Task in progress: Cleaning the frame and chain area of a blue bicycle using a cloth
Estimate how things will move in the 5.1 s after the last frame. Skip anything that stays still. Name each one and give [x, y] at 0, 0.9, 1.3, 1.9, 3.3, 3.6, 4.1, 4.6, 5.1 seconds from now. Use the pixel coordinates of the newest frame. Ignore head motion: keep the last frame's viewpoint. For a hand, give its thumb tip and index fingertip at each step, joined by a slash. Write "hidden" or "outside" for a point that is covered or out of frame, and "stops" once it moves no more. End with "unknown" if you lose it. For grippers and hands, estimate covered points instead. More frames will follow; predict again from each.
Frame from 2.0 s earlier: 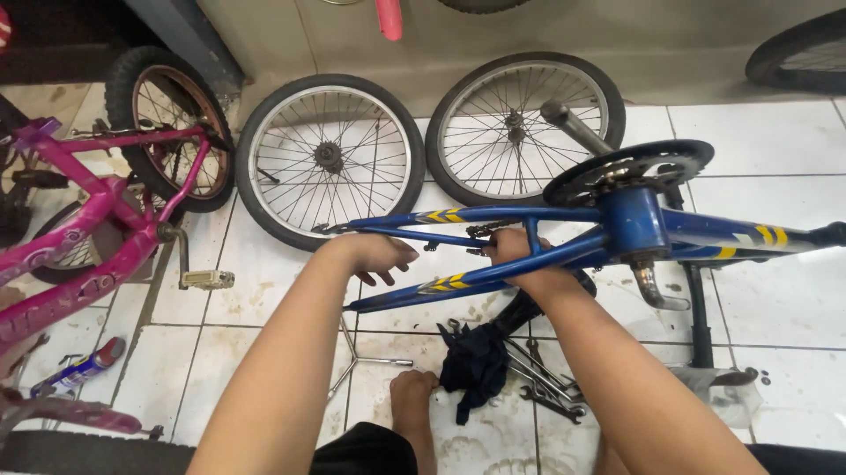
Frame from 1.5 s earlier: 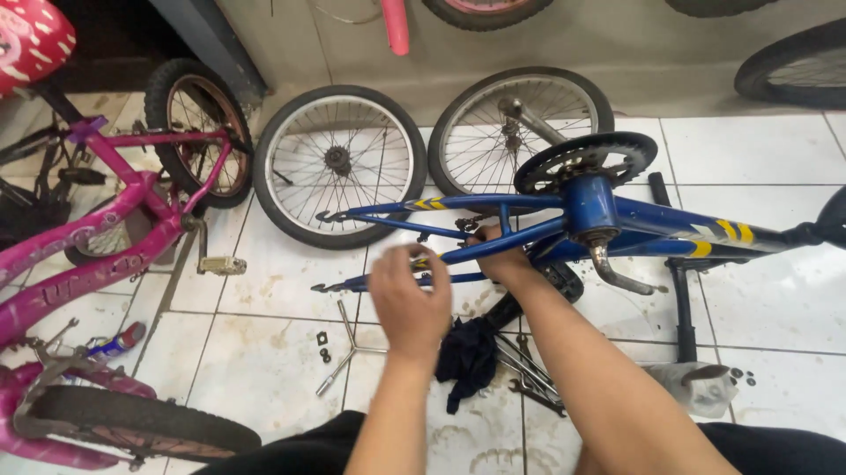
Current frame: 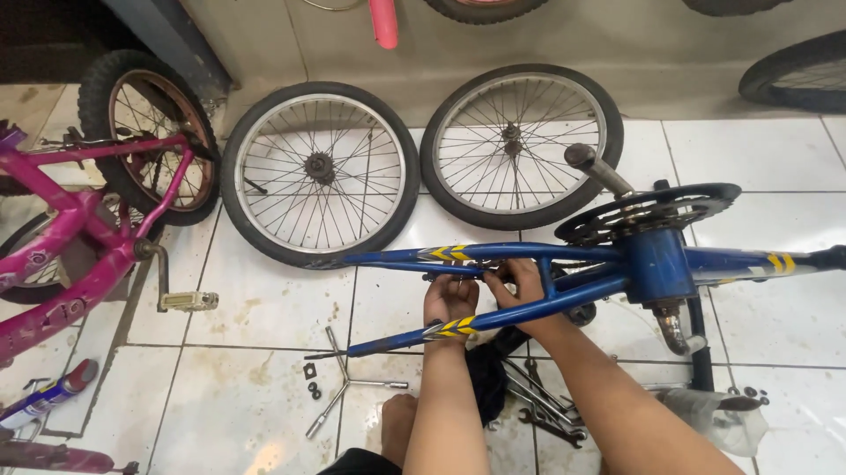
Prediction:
left hand: [451, 266]/[448, 274] [448, 285]/[477, 280] [471, 282]/[478, 277] [471, 280]/[467, 284] [463, 273]/[468, 272] [461, 271]/[471, 273] [462, 271]/[470, 275] [454, 276]/[463, 273] [451, 275]/[463, 266]
right hand: [489, 274]/[495, 272] [514, 270]/[510, 251] [507, 266]/[507, 252] [499, 259]/[506, 247] [530, 249]/[510, 228] [494, 233]/[484, 233] [519, 218]/[504, 216] [504, 230]/[519, 227] [527, 244]/[507, 247]

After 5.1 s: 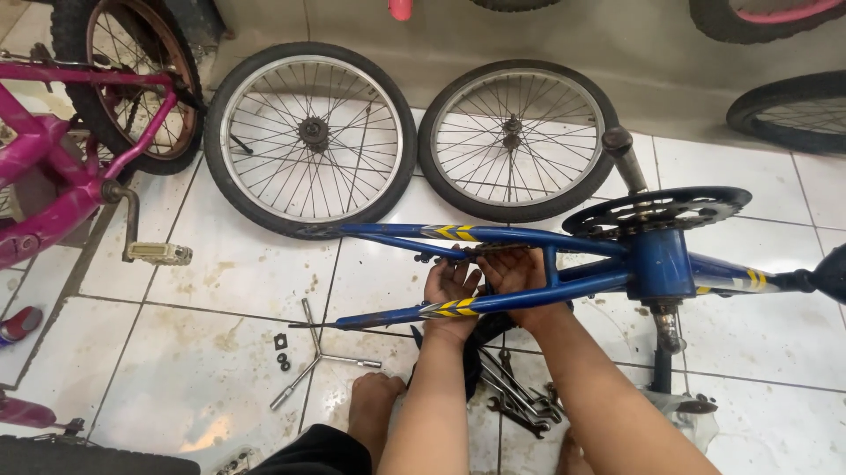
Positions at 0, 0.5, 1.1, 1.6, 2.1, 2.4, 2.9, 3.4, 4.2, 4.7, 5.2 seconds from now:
bicycle chain: [484, 249] [484, 250] [486, 250] [484, 251] [484, 252] [481, 250] [503, 245] [505, 248] [503, 239] [519, 229] [517, 232]
left hand: [444, 260]/[456, 252] [445, 261]/[458, 256] [444, 261]/[457, 257] [443, 258]/[457, 254] [455, 263]/[457, 258] [449, 265]/[448, 267] [496, 378]/[481, 369] [476, 227]/[461, 219] [505, 260]/[514, 237] [500, 250]/[513, 240] [499, 251]/[511, 240]
right hand: [525, 236]/[504, 237] [492, 246]/[503, 237] [503, 242]/[510, 245] [506, 245]/[507, 241] [509, 237]/[523, 211] [500, 237]/[514, 231] [479, 229]/[491, 227] [492, 240]/[521, 221] [471, 230]/[475, 215] [477, 251]/[507, 220] [492, 251]/[500, 239]

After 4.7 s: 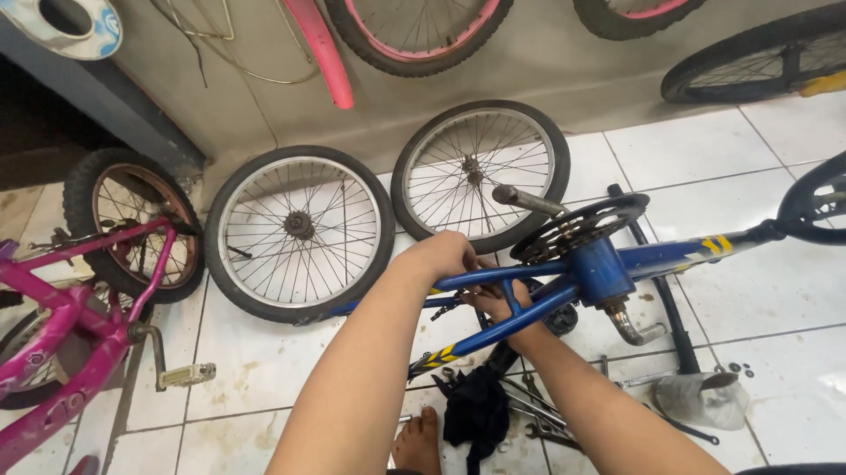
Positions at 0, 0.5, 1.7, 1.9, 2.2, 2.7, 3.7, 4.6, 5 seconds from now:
bicycle chain: [484, 268] [481, 271] [480, 268] [475, 286] [472, 286] [471, 285] [461, 291] stops
right hand: [454, 297]/[475, 260] [465, 294]/[470, 281] [476, 279]/[478, 265] [472, 287]/[473, 274] [457, 303]/[457, 293] [437, 292]/[444, 289] [436, 296]/[449, 287] [438, 295]/[452, 290] [447, 295]/[457, 294]

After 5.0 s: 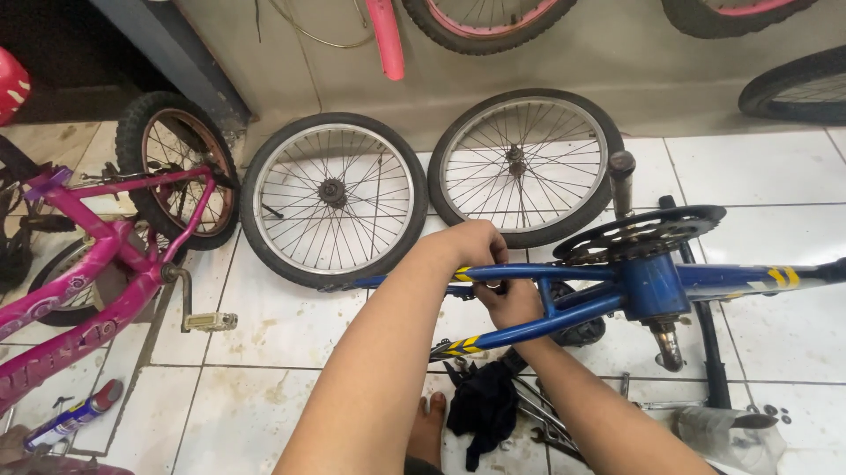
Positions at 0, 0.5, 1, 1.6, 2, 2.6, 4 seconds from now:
bicycle chain: [497, 286] [501, 285] [513, 265] [517, 262] [507, 283] [509, 286] [525, 266]
left hand: [492, 285]/[506, 272] [493, 281]/[507, 272] [497, 279]/[510, 268] [501, 275]/[514, 265] [497, 292]/[512, 277] [502, 277]/[504, 262] [511, 278]/[529, 265]
right hand: [476, 284]/[487, 285] [480, 275]/[488, 267] [487, 266]/[520, 247] [493, 263]/[484, 261] [496, 287]/[493, 275] [488, 289]/[485, 285] [484, 302]/[486, 300]

